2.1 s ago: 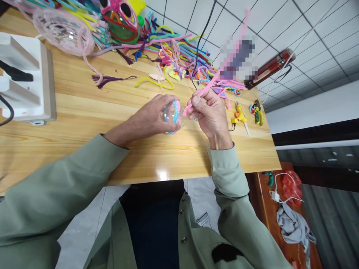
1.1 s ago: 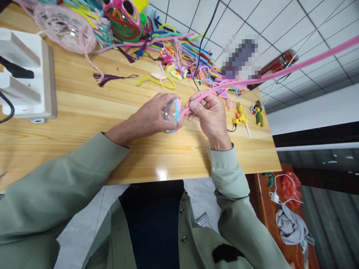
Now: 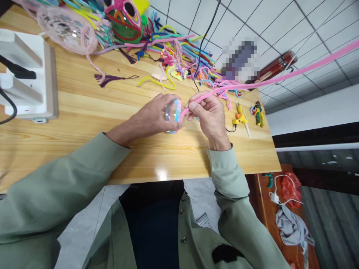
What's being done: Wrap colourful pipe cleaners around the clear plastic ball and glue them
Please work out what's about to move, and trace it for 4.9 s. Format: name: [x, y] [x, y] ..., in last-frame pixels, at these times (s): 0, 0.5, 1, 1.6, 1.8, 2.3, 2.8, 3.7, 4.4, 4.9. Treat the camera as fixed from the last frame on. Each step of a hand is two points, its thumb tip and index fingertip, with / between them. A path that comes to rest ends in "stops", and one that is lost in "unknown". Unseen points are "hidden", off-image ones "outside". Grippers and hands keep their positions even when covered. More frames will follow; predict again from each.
long pink pipe cleaner: [244, 87] [242, 82] [226, 71] [223, 69] [220, 68] [212, 66] [201, 68] [184, 79] [179, 82] [182, 82]
left hand: [178, 125]/[181, 106] [177, 125]/[181, 107] [177, 125]/[181, 107] [177, 126]/[182, 105] [177, 126]/[182, 104] [177, 125]/[182, 105] [176, 125]/[182, 106] [176, 125]/[185, 97] [177, 124]/[183, 98] [178, 121]/[177, 95]
right hand: [188, 101]/[190, 101] [187, 102]/[189, 101] [186, 101]/[189, 100] [185, 101]/[189, 95] [184, 101]/[188, 94] [185, 101]/[186, 89] [183, 103]/[187, 86] [178, 107]/[180, 101] [178, 111]/[179, 104] [225, 101]/[223, 100]

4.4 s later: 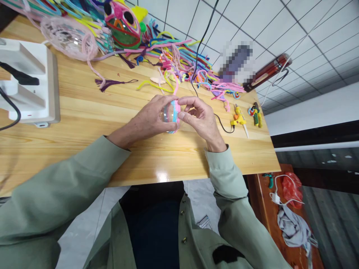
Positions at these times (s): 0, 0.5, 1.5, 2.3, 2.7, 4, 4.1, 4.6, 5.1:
small black thread snips: hidden [206, 122] [193, 111] [189, 116] stops
right hand: [176, 113]/[178, 107] [222, 103]/[220, 102] [191, 114]/[187, 110] [186, 120]/[183, 118] stops

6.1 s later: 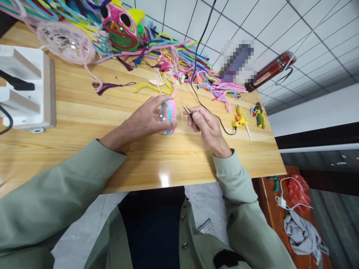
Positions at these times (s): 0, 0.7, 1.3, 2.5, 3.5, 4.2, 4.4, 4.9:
small black thread snips: [190, 113] [200, 119] [201, 112] [189, 120] stops
right hand: [194, 112]/[185, 117] [200, 103]/[193, 119] [197, 106]/[196, 122] [181, 124]/[178, 118] [179, 122]/[176, 119] stops

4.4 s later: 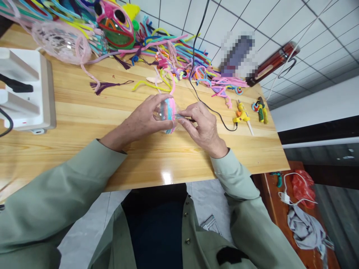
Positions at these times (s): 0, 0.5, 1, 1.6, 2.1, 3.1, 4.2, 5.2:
left hand: [175, 124]/[175, 98] [176, 124]/[175, 99] [175, 125]/[176, 99] [173, 126]/[175, 99] [176, 124]/[175, 99] [175, 125]/[175, 99] [175, 124]/[174, 99] [172, 114]/[170, 94]
right hand: [178, 119]/[176, 115] [177, 119]/[176, 117] [178, 119]/[177, 117] [178, 119]/[177, 118] [178, 119]/[176, 117] [178, 120]/[177, 118] [178, 120]/[177, 118] [188, 114]/[189, 112]

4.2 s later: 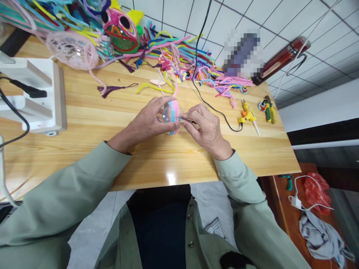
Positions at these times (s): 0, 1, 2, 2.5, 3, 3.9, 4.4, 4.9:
clear plastic ball with blue and pink bands: [171, 117] [169, 112] [166, 107] [166, 107] [167, 109] [168, 106] [165, 102] [168, 104]
long pink pipe cleaner: [176, 88] [177, 86] [161, 84] [161, 82] [162, 83] [160, 85] [160, 94] [160, 86]
small black thread snips: [190, 120] [195, 115] [192, 118] [192, 118] hidden hidden hidden hidden
left hand: [178, 126]/[177, 100] [175, 116]/[173, 95] [160, 90]/[171, 97] [166, 93]/[174, 96] [170, 98]/[175, 97] [159, 85]/[171, 95] [154, 81]/[169, 88] [164, 88]/[170, 91]
right hand: [181, 121]/[180, 119] [191, 115]/[192, 113] [175, 123]/[174, 98] [173, 123]/[175, 98] [174, 124]/[166, 111] [188, 111]/[189, 94] [178, 111]/[182, 115] [174, 118]/[186, 117]

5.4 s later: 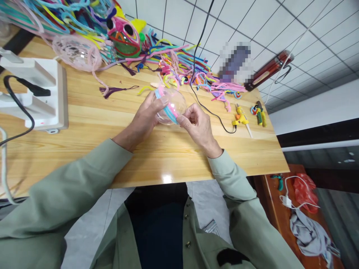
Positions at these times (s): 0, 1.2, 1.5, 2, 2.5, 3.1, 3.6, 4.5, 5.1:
clear plastic ball with blue and pink bands: [170, 107] [171, 108] [170, 109] [168, 105] [170, 105] [172, 109] [170, 110] [180, 122] [183, 125]
long pink pipe cleaner: [162, 88] [166, 90] [166, 91] [163, 96] [163, 90] [168, 89] [168, 86] [177, 75] [188, 89]
left hand: [170, 96]/[172, 94] [181, 111]/[168, 90] [178, 115]/[168, 91] [164, 93]/[177, 92] [173, 104]/[168, 89] [178, 118]/[169, 89] [179, 118]/[169, 88] [185, 133]/[183, 97] [184, 137]/[188, 106]
right hand: [173, 115]/[187, 119] [174, 117]/[186, 120] [174, 117]/[186, 120] [185, 111]/[184, 105] [178, 117]/[181, 108] [177, 118]/[179, 111] [175, 121]/[180, 113] [181, 116]/[180, 112] [191, 109]/[183, 114]

